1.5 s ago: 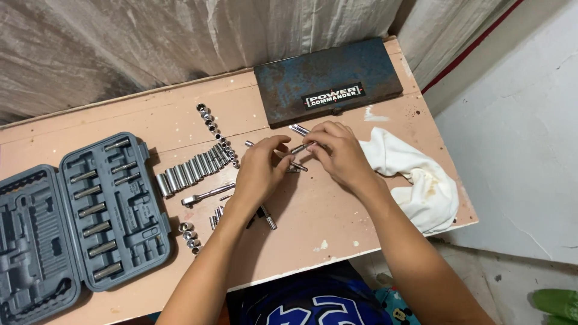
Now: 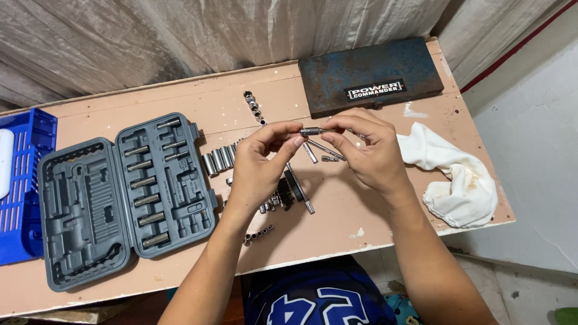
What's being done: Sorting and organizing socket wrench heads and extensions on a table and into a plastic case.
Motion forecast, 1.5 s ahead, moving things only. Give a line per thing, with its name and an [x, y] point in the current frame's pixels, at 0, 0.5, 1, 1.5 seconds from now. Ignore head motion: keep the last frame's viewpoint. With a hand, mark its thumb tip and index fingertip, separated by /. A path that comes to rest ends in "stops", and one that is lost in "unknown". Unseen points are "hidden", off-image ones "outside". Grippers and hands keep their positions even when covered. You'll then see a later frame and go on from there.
slim chrome deep socket: [311, 132] [303, 135] [228, 151] [161, 144]
left hand: [301, 141]/[300, 127] [295, 143]/[294, 127] [219, 156]/[218, 149] [155, 147]/[151, 141]
right hand: [325, 138]/[326, 125] [317, 140]/[318, 128] [236, 155]/[237, 148] [168, 142]/[165, 138]

